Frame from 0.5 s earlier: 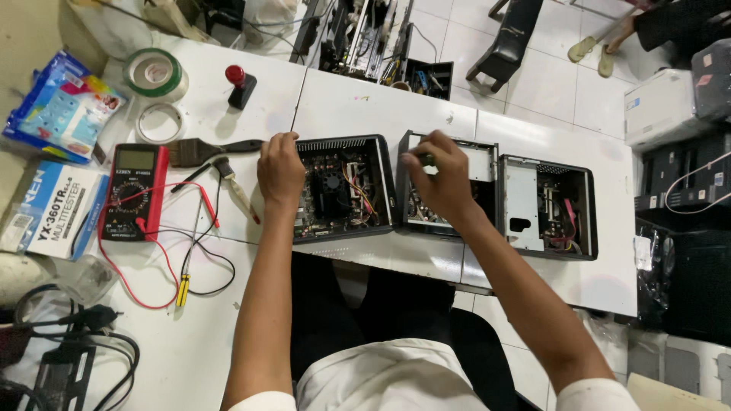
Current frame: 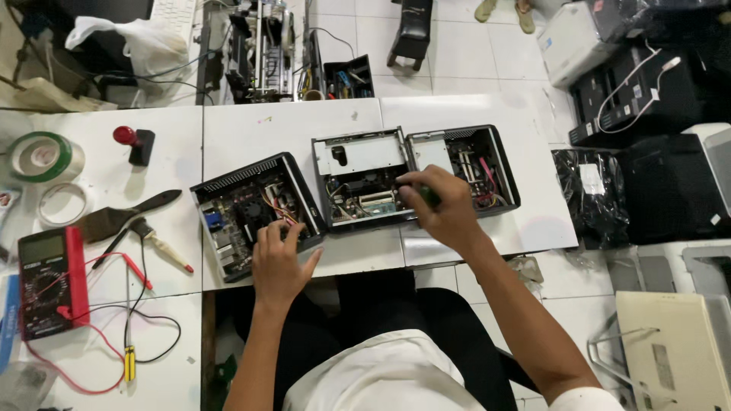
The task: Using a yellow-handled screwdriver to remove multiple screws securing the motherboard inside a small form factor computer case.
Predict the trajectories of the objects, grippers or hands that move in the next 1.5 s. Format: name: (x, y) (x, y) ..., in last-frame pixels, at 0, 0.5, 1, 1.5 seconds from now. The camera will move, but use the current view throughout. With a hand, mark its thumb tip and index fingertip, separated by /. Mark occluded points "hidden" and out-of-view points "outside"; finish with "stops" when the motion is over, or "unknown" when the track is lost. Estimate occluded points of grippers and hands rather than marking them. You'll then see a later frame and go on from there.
open black mini PC case with exposed fan and motherboard: (257, 215) (253, 216) (231, 152) (475, 161)
open black mini PC case with metal drive bracket: (365, 179) (365, 183) (353, 193) (339, 197)
green-handled screwdriver: (431, 196) (420, 234) (407, 252) (363, 254)
left hand: (317, 251)/(301, 229) (288, 264)/(281, 246) (287, 214)/(265, 203) (487, 207)/(490, 208)
right hand: (401, 189)/(401, 184) (381, 234)/(382, 218) (371, 249)/(368, 231) (356, 252)/(351, 234)

